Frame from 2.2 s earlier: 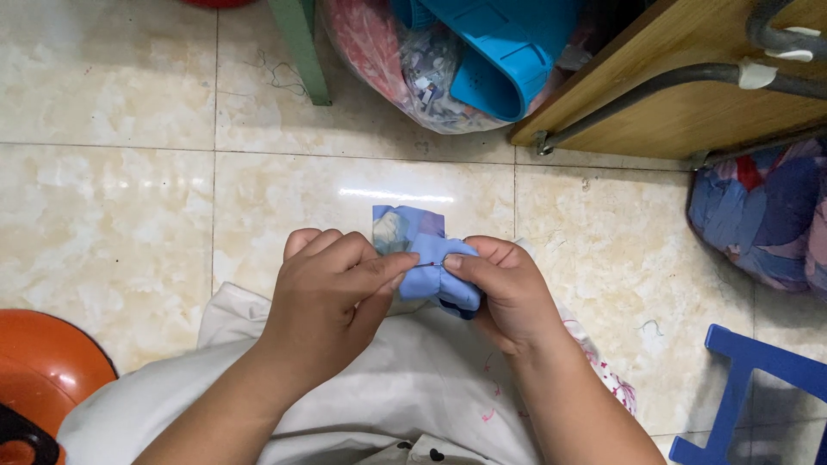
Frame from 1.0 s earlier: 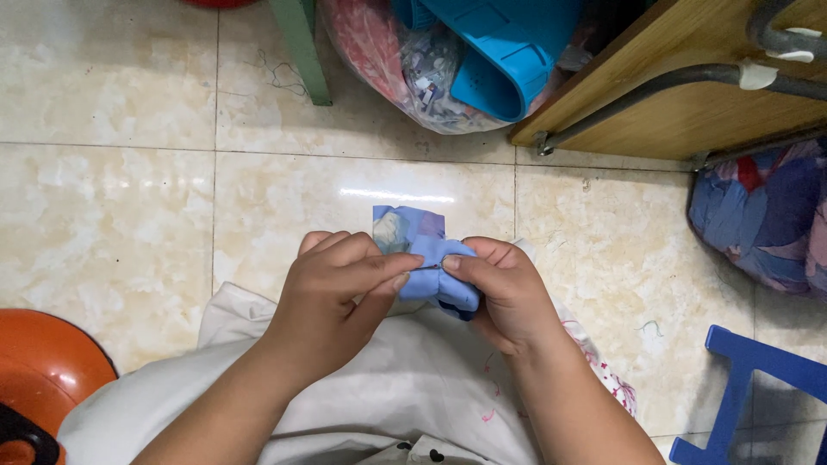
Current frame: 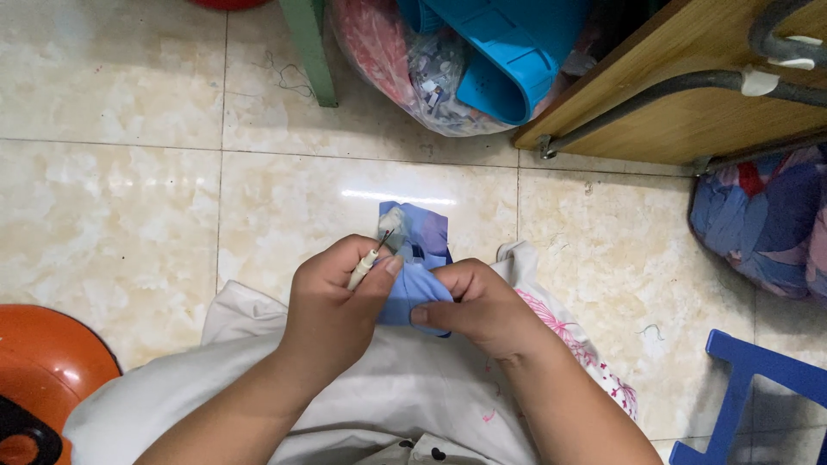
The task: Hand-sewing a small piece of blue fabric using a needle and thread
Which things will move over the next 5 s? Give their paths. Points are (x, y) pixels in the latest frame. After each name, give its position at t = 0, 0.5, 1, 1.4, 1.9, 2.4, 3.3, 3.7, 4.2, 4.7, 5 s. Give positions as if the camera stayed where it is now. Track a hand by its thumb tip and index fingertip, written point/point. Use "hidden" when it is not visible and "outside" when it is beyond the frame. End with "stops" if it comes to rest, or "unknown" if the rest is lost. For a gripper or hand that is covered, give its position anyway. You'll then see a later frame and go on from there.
small blue patterned fabric piece: (415, 269) (419, 259) (416, 304) (426, 280) (431, 269) stops
white-handled seam ripper: (367, 262) (370, 270) (369, 286) (376, 274) (422, 288) (427, 286) (430, 284) stops
left hand: (388, 258)/(393, 274) (397, 270)/(399, 275) (392, 281)/(388, 289) (404, 275)/(398, 282) (392, 300)/(417, 285) (390, 291)/(424, 287) (388, 288)/(425, 285) (397, 287)/(422, 282) (388, 281)/(424, 281) (396, 289)/(419, 279) (389, 279)/(423, 282)
right hand: (413, 313)/(434, 320) (425, 298)/(428, 304) (416, 382)/(452, 355) (425, 302)/(427, 304) (445, 290)/(454, 291) (452, 286)/(457, 294) (448, 285)/(449, 290) (447, 278)/(454, 282) stops

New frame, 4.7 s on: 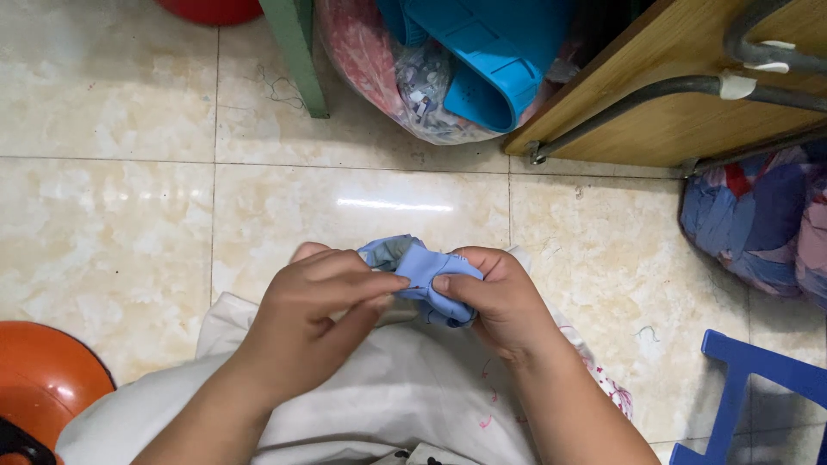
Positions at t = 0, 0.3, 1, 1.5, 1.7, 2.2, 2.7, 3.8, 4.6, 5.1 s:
small blue patterned fabric piece: (424, 274) (424, 274) (423, 273) (424, 274) (423, 274) (423, 273) (425, 275) (412, 282) (356, 280) (409, 307)
white-handled seam ripper: (411, 288) (414, 288) (414, 289) (411, 286) (412, 285) (412, 285) (413, 300) (363, 282) (258, 242) (369, 283)
left hand: (384, 298)/(406, 287) (377, 288)/(411, 290) (376, 288)/(411, 291) (386, 291)/(409, 286) (384, 287)/(408, 288) (384, 285)/(408, 285) (396, 301)/(417, 297) (400, 281)/(396, 260) (308, 234)/(310, 242) (397, 286)/(400, 292)
right hand: (437, 284)/(447, 289) (437, 282)/(447, 288) (436, 283)/(445, 289) (435, 281)/(449, 289) (436, 280)/(446, 289) (434, 281)/(449, 292) (434, 281)/(449, 290) (415, 298)/(415, 300) (411, 348)/(443, 341) (408, 304)/(414, 307)

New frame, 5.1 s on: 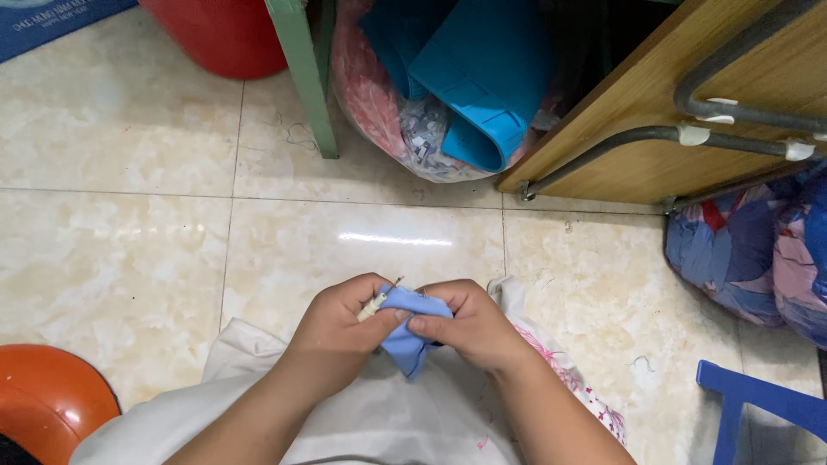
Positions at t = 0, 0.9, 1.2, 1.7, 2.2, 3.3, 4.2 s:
small blue patterned fabric piece: (410, 328) (427, 308) stops
white-handled seam ripper: (373, 305) (409, 309) stops
right hand: (408, 325)/(414, 328) (435, 297)/(436, 315) (442, 301)/(438, 322) (440, 305)/(440, 326) (438, 305)/(429, 323) (435, 305)/(433, 319) (432, 302)/(421, 303)

